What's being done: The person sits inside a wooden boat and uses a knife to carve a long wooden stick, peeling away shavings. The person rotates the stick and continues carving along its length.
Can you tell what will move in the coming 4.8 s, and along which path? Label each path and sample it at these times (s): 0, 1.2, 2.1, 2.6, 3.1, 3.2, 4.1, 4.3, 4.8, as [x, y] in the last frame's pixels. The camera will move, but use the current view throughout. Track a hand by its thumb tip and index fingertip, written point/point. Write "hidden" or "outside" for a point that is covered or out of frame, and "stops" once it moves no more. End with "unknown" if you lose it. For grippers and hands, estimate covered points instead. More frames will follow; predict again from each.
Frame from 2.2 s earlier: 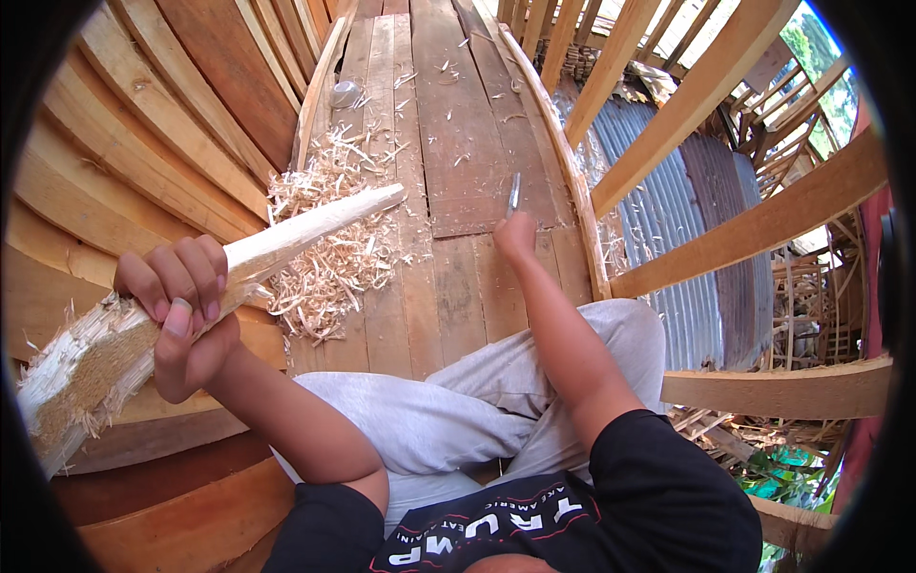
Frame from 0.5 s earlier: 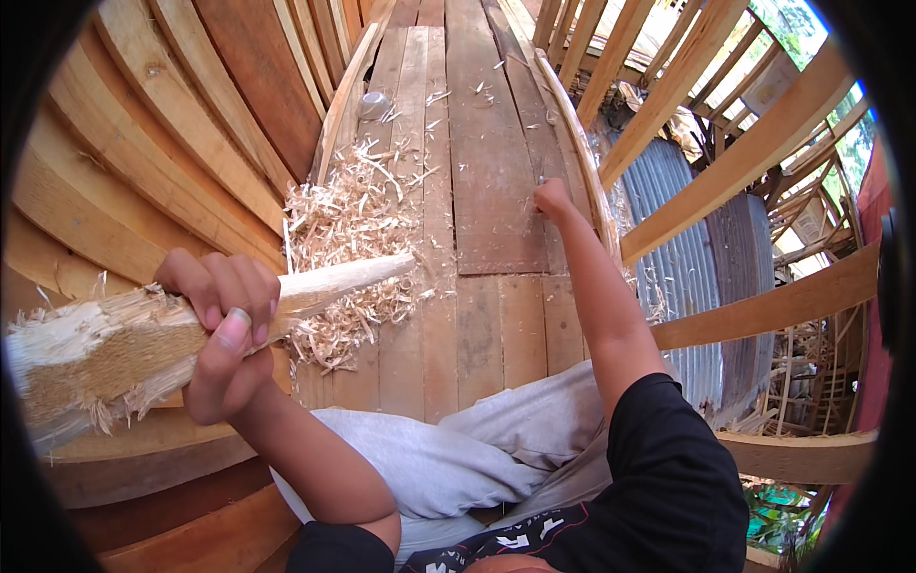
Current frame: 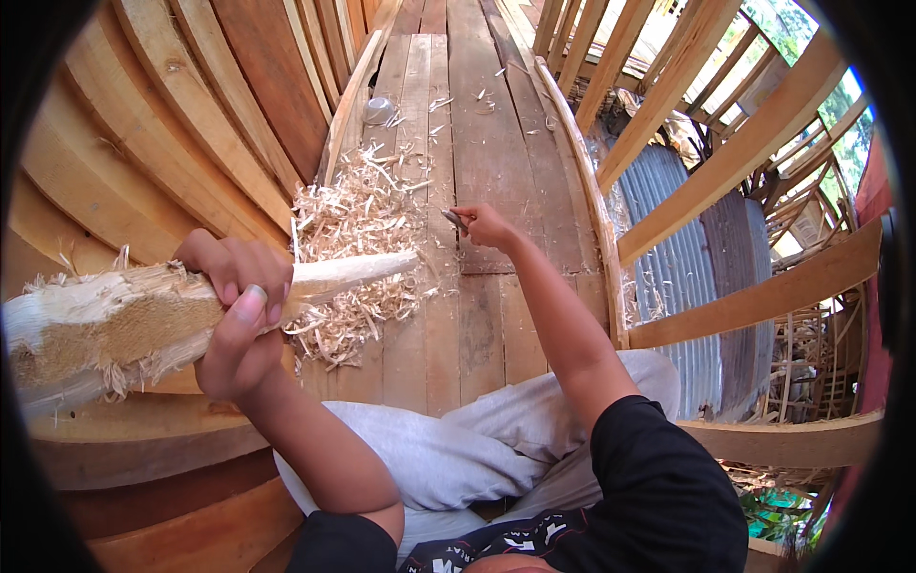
long pale wooden stick: [229, 304] [140, 343] [288, 202] [320, 244] [359, 271] [350, 268] [329, 267] [315, 257] [304, 246]
metal knife: [455, 219] [423, 293] [450, 230] [409, 250] [458, 273] [434, 273] [417, 257] [423, 271] [401, 265]
left hand: [252, 298]/[225, 288] [194, 332]/[169, 322] [398, 235]/[373, 214] [393, 261]/[380, 248] [421, 299]/[403, 281] [412, 297]/[395, 280] [381, 294]/[370, 273] [362, 278]/[359, 246] [352, 238]/[351, 223]
right hand: [465, 223]/[451, 218] [434, 331]/[437, 315] [461, 263]/[465, 256] [448, 257]/[447, 296] [476, 267]/[472, 296] [461, 266]/[458, 296] [453, 260]/[452, 296] [453, 260]/[456, 297] [444, 262]/[444, 299]

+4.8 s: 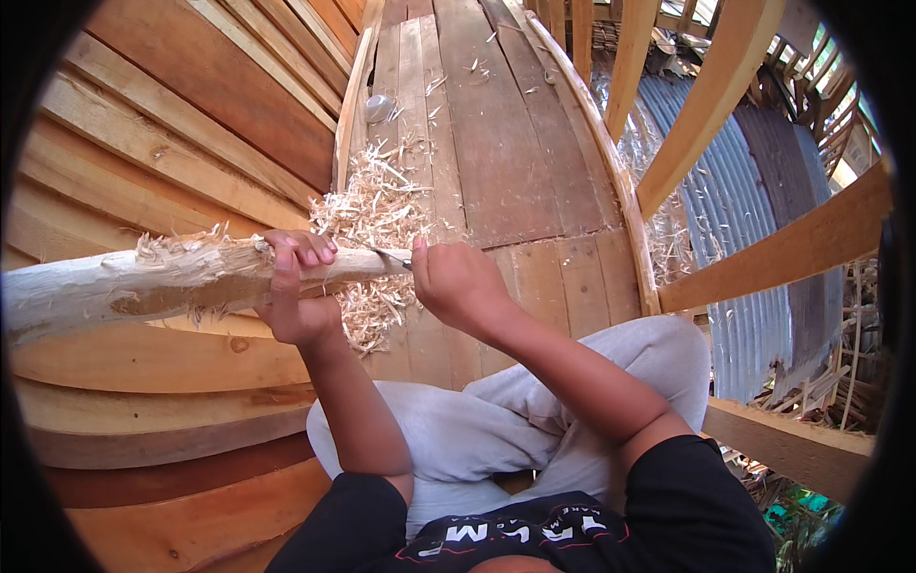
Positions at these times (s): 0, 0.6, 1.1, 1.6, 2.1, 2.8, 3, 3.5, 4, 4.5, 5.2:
metal knife: [386, 256] [426, 254] [421, 254] [379, 259] [400, 252] [427, 253] [414, 242] [417, 244] [416, 249] [423, 252] [415, 250]
left hand: [282, 257]/[285, 244] [303, 264]/[305, 261] [283, 267]/[291, 262] [286, 268]/[292, 264] [306, 270]/[306, 263] [279, 263]/[285, 256] [279, 260]/[287, 255] [280, 258]/[288, 257] [282, 257]/[287, 253] [292, 275]/[292, 263] [285, 273]/[285, 265]
right hand: [424, 247]/[438, 281] [441, 239]/[452, 271] [446, 247]/[457, 278] [428, 249]/[442, 285] [437, 248]/[451, 280] [448, 249]/[460, 279] [444, 246]/[453, 280] [445, 246]/[454, 277] [449, 245]/[455, 275] [445, 242]/[453, 275] [448, 250]/[456, 280]

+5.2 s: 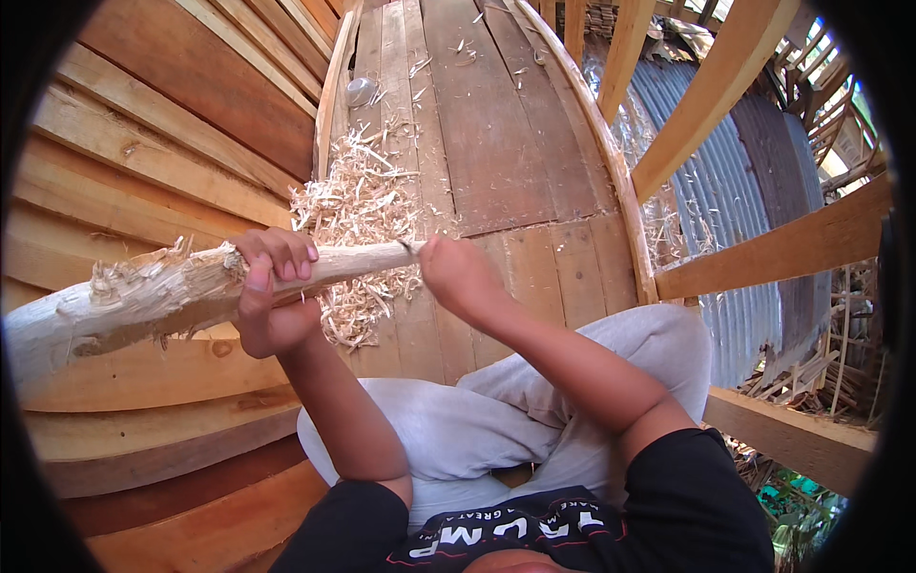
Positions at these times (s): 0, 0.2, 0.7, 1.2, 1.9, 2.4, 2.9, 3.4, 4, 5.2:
long pale wooden stick: [229, 279] [228, 274] [208, 269] [202, 260] [280, 252] [254, 254] [217, 266] [235, 275] [234, 290] [246, 288]
metal knife: [401, 242] [434, 243] [376, 245] [383, 254] [381, 254] [389, 255] [394, 227] [408, 223] [375, 237] [399, 242]
left hand: [262, 279]/[262, 269] [267, 270]/[267, 262] [204, 255]/[217, 251] [213, 291]/[206, 288] outside [163, 454]/[123, 446] [214, 231]/[209, 228] [271, 261]/[270, 261] [274, 275]/[266, 275] [298, 283]/[288, 271]
right hand: [436, 241]/[445, 272] [452, 238]/[459, 267] [409, 253]/[423, 270] [396, 278]/[406, 253] [397, 278]/[409, 254] [400, 274]/[415, 252] [422, 242]/[428, 258] [436, 222]/[442, 257] [416, 234]/[427, 269] [429, 236]/[439, 258]

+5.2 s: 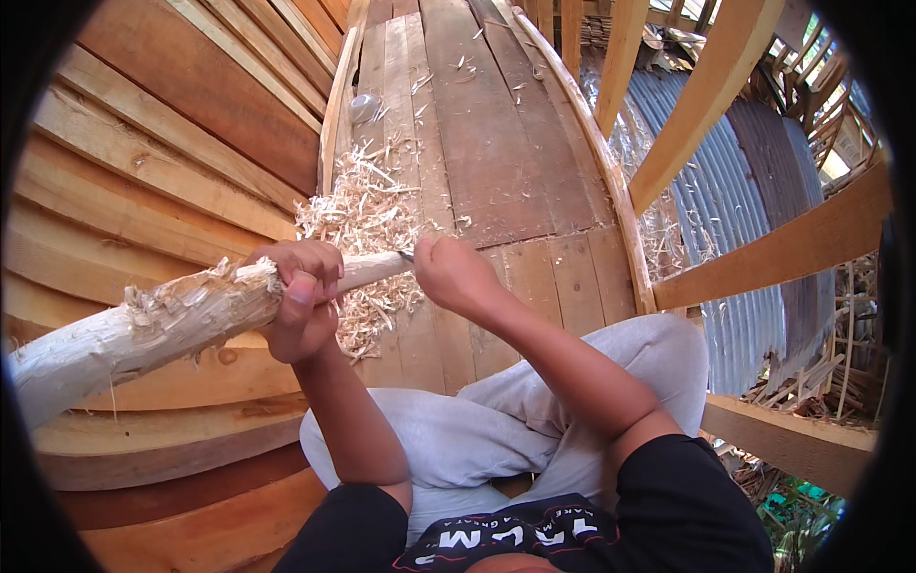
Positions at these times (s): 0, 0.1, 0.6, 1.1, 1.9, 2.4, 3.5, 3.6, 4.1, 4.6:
long pale wooden stick: [252, 294] [241, 292] [246, 276] [243, 275] [228, 291] [231, 288] [244, 293] [240, 292] [245, 289] [247, 281]
metal knife: [402, 254] [397, 255] [441, 249] [436, 248] [363, 260] [382, 253] [371, 253] [382, 251] [405, 250] [405, 242]
left hand: [302, 290]/[292, 279] [282, 285]/[276, 277] [272, 275]/[269, 271] [255, 277]/[257, 281] [241, 293]/[242, 288] [268, 288]/[267, 282] [274, 289]/[273, 285] [272, 291]/[270, 287] [278, 286]/[274, 284] [279, 281]/[276, 276]
right hand: [432, 248]/[442, 270] [436, 254]/[444, 275] [457, 248]/[458, 272] [450, 249]/[454, 273] [414, 260]/[422, 292] [419, 248]/[426, 283] [416, 245]/[427, 284] [413, 247]/[425, 285] [429, 243]/[438, 279] [432, 246]/[437, 278]

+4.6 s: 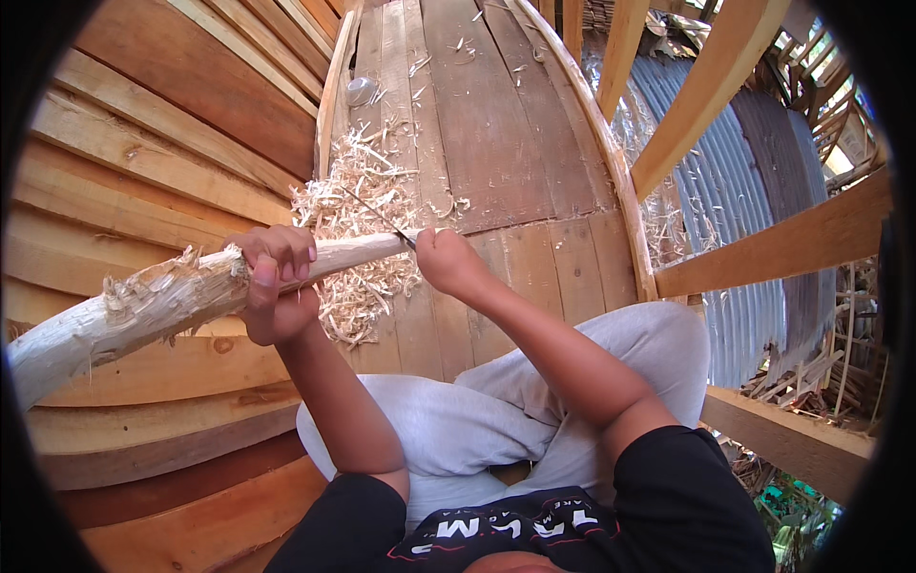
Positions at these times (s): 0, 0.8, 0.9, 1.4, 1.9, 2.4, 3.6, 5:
long pale wooden stick: [232, 278] [230, 295] [233, 288] [225, 290] [223, 294] [221, 271] [215, 285] [220, 277]
metal knife: [394, 229] [354, 241] [397, 239] [386, 237] [397, 240] [380, 239] [355, 237] [360, 224]
left hand: [263, 276]/[260, 271] [269, 282]/[262, 275] [267, 284]/[262, 278] [263, 279]/[259, 274] [259, 283]/[255, 278] [239, 266]/[245, 272] [246, 275]/[244, 272] [262, 256]/[254, 264]
right hand: [421, 233]/[427, 265] [408, 233]/[417, 265] [413, 236]/[420, 266] [421, 233]/[431, 266] [417, 236]/[429, 265] [405, 233]/[416, 269] [387, 251]/[410, 275] [390, 248]/[409, 270]

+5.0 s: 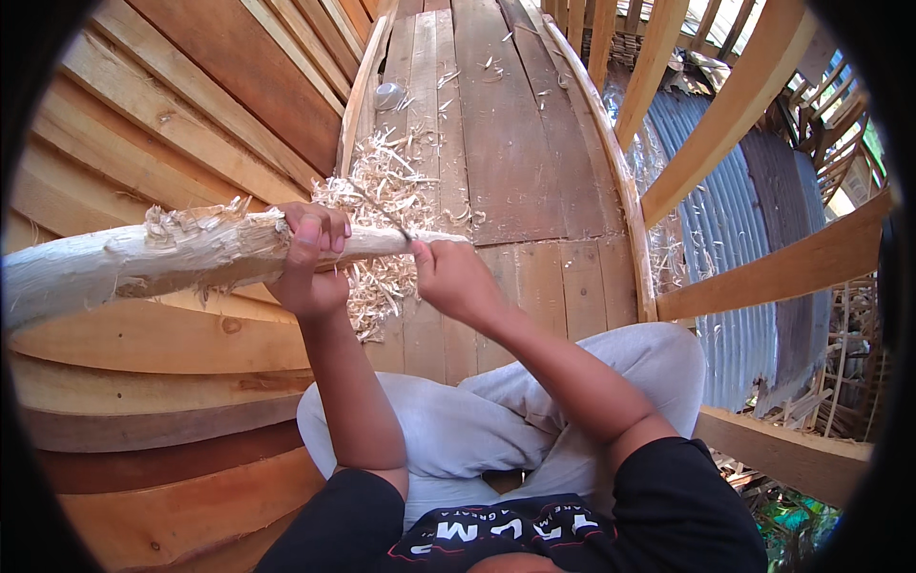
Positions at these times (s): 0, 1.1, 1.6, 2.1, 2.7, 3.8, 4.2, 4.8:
long pale wooden stick: [261, 246] [266, 252] [248, 261] [250, 269] [251, 251] [255, 246] [261, 246] [256, 252]
metal knife: [392, 222] [430, 238] [418, 242] [367, 245] [414, 238] [416, 237] [417, 226] [375, 242]
left hand: [308, 232]/[296, 240] [298, 248]/[289, 250] [273, 263]/[272, 260] [281, 265]/[279, 261] [277, 243]/[276, 245] [277, 242]/[277, 249] [290, 237]/[287, 237] [279, 243]/[278, 246]

